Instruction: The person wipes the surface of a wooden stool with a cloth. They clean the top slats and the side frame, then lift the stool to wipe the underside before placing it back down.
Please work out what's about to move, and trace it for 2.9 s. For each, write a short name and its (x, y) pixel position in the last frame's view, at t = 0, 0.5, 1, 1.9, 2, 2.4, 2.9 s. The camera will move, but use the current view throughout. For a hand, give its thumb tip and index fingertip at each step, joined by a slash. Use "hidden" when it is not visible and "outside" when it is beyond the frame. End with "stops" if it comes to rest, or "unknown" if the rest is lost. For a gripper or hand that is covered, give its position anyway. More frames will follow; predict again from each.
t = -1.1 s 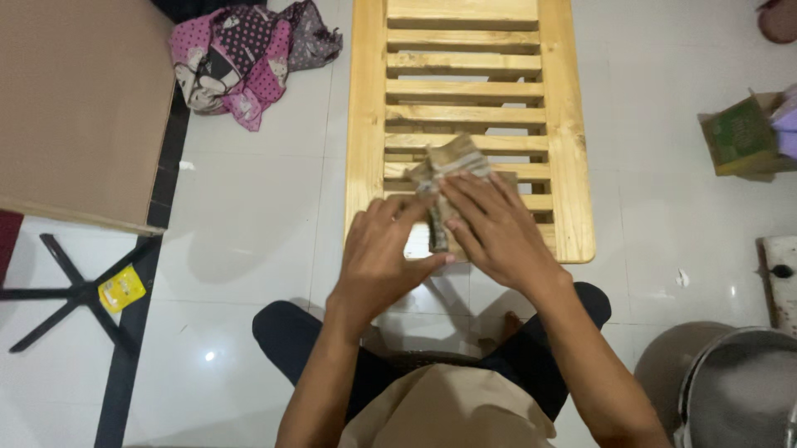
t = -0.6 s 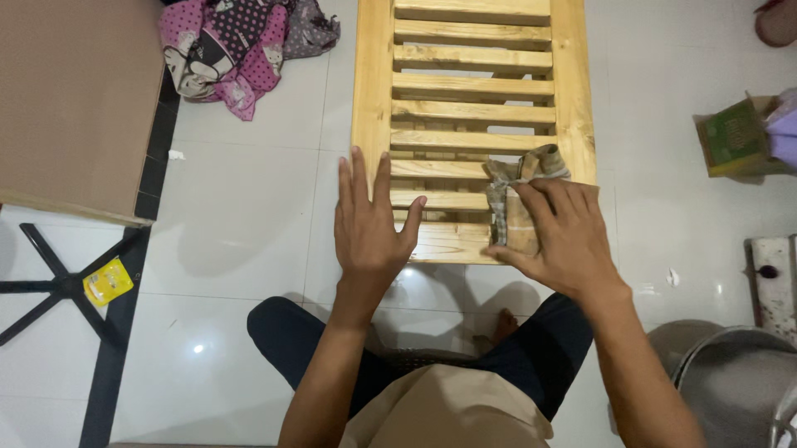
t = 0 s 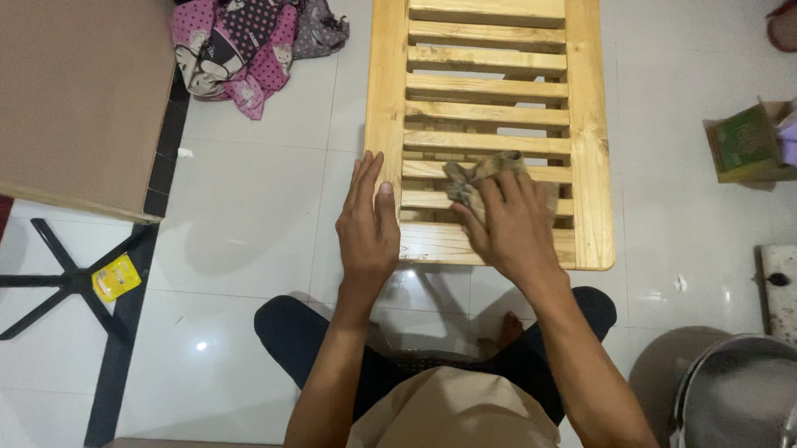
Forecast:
brown patterned cloth: (498, 193) (436, 194) (504, 223) (470, 232) (444, 231) (424, 226) (506, 234)
left hand: (386, 184)/(380, 157) (410, 192)/(389, 156) (416, 194)/(389, 160) (397, 199)/(380, 160) (392, 197)/(381, 161) (391, 200)/(381, 161) (401, 203)/(381, 162)
right hand: (454, 209)/(474, 182) (412, 237)/(406, 190) (481, 275)/(491, 221) (443, 280)/(473, 213) (421, 282)/(442, 212) (412, 277)/(417, 215) (495, 283)/(505, 216)

